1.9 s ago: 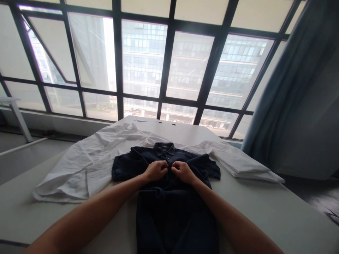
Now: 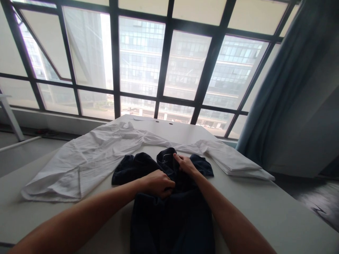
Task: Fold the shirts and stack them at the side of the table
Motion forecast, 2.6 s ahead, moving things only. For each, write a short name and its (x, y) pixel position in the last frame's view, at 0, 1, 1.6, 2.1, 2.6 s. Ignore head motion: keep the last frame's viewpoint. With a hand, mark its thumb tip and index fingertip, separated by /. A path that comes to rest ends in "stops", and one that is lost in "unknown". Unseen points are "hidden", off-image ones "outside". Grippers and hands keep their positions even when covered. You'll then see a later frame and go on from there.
left hand: (170, 189)/(167, 193) (160, 164)/(158, 159) (159, 162)/(159, 156) (156, 162)/(151, 157) (150, 154)/(146, 156)
right hand: (174, 154)/(175, 162) (175, 162)/(176, 154) (188, 158)/(184, 153) (180, 159)/(182, 158) (180, 161)/(177, 159)

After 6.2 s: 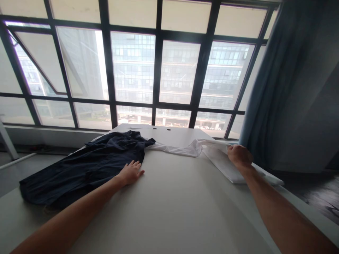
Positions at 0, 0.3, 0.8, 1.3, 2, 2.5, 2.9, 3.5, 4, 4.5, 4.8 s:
navy short-sleeved shirt: (93, 167) (56, 190) stops
white long-sleeved shirt: (228, 159) (185, 177) (158, 195) (172, 197) (161, 217) (164, 221) (154, 200) (159, 216) (163, 217) stops
left hand: (143, 170)/(142, 165) (146, 160)/(146, 167) (143, 170)/(142, 170) (136, 158)/(144, 163) (132, 174)/(117, 184) (159, 210)/(155, 207) unknown
right hand: (229, 145)/(229, 149) (176, 170)/(178, 175) (176, 179)/(178, 178) (182, 163)/(181, 167) (193, 175)/(194, 178) (166, 206)/(169, 201) (235, 151)/(237, 150) (174, 189)/(182, 201) (172, 186)/(175, 189) (168, 187)/(169, 191) (164, 184)/(165, 190)

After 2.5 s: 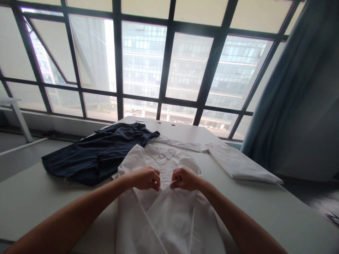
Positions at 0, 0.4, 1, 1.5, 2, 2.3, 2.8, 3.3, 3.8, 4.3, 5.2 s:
white long-sleeved shirt: (167, 201) (156, 187) (163, 197) (166, 199) (166, 200) (165, 199) (165, 200) (166, 199) (165, 200) (167, 200) (165, 204)
right hand: (169, 190)/(172, 186) (238, 148)/(241, 148) (178, 175)/(183, 188) (175, 174)/(177, 178) (171, 176)/(172, 179) (168, 172)/(168, 177) (171, 176)/(171, 179) (180, 165)/(181, 170) (170, 183)/(173, 188) (172, 183)/(172, 187) (173, 178)/(183, 188)

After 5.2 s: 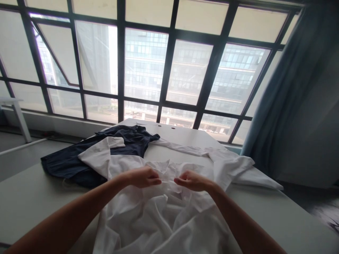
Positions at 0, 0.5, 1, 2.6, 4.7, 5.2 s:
white long-sleeved shirt: (164, 206) (163, 205) (165, 207) (167, 205) (120, 159) (118, 159)
white long-sleeved shirt: (254, 177) (254, 177) (254, 177) (254, 177) (254, 177) (241, 158)
left hand: (160, 182)/(155, 187) (156, 168)/(149, 168) (157, 168)/(158, 170) (137, 167)/(141, 160) (122, 153)/(120, 148) (122, 153)/(120, 148)
right hand: (172, 180)/(182, 190) (173, 170)/(176, 168) (177, 167)/(178, 166) (209, 176)/(206, 170) (206, 154)/(210, 148) (240, 147)/(239, 151)

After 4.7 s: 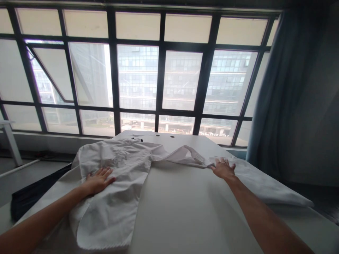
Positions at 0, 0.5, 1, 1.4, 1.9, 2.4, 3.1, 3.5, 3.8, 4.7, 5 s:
white long-sleeved shirt: (111, 185) (109, 186) (99, 187) (96, 188) (93, 175) (94, 166) stops
white long-sleeved shirt: (257, 183) (256, 173) (189, 197) (185, 193) (185, 193) (176, 194) (191, 215) (172, 248) (176, 249) (176, 247) (172, 236)
left hand: (114, 177)/(112, 170) (113, 176)/(112, 170) (138, 182)/(137, 175) (140, 199)/(140, 185) (132, 184)/(132, 177) (151, 190)/(150, 184) (140, 186)/(146, 180) (170, 233)/(171, 217) (153, 222)/(153, 212) (152, 230)/(148, 219) (67, 141)/(70, 138)
right hand: (212, 166)/(215, 159) (252, 158)/(251, 162) (190, 189)/(190, 181) (217, 187)/(218, 183) (206, 189)/(206, 187) (197, 182)/(195, 182) (220, 183)/(208, 187) (185, 227)/(179, 202) (204, 206)/(200, 203) (189, 219)/(196, 220) (265, 162)/(258, 158)

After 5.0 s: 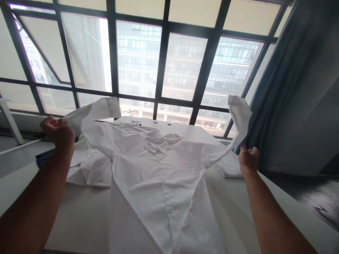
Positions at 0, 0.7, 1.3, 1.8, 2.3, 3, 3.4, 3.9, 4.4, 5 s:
white long-sleeved shirt: (162, 187) (163, 192) (164, 195) (164, 195) (164, 195) (164, 198) (164, 199) (164, 200) stops
left hand: (80, 112)/(81, 111) (155, 178)/(157, 179) (161, 180)/(162, 182) (162, 181)/(162, 183) (164, 177)/(163, 180) (164, 191)/(159, 197) (164, 171)/(163, 175) (160, 172)/(161, 174) (155, 200)/(157, 202) (156, 157)/(152, 164)
right hand: (240, 141)/(236, 139) (161, 178)/(164, 180) (168, 181)/(167, 185) (168, 181)/(169, 184) (166, 180)/(166, 183) (165, 171)/(168, 175) (163, 169)/(164, 170) (167, 173)/(167, 174) (174, 155)/(176, 161) (178, 160)/(180, 158)

